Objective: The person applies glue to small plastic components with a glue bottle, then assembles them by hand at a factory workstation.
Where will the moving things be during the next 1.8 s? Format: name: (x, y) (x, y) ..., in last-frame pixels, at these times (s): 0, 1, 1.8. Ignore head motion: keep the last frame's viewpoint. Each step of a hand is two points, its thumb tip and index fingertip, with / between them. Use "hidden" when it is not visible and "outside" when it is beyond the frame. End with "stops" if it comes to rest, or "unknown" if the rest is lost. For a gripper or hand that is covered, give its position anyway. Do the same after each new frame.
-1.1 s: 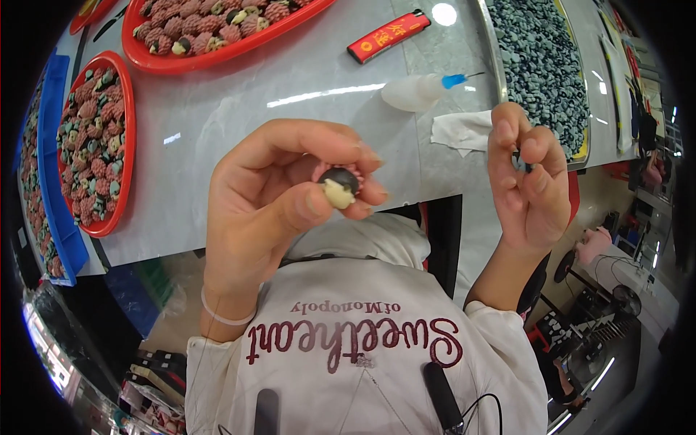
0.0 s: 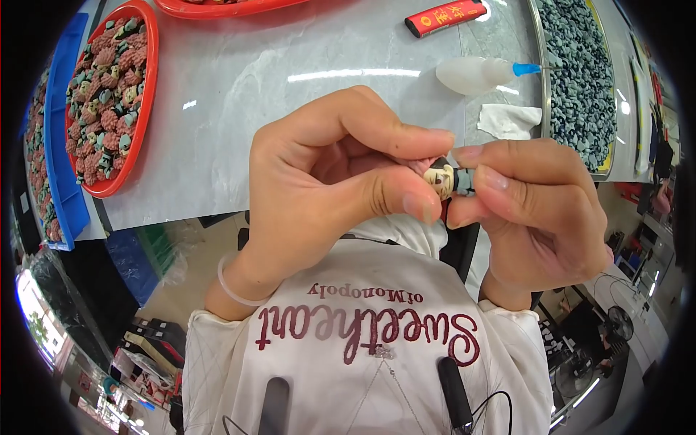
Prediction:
left hand: (444, 214)/(423, 142) (120, 73)/(108, 49) (99, 86)/(93, 70)
right hand: (445, 204)/(490, 182) (450, 166)/(459, 117) (446, 155)/(451, 141)

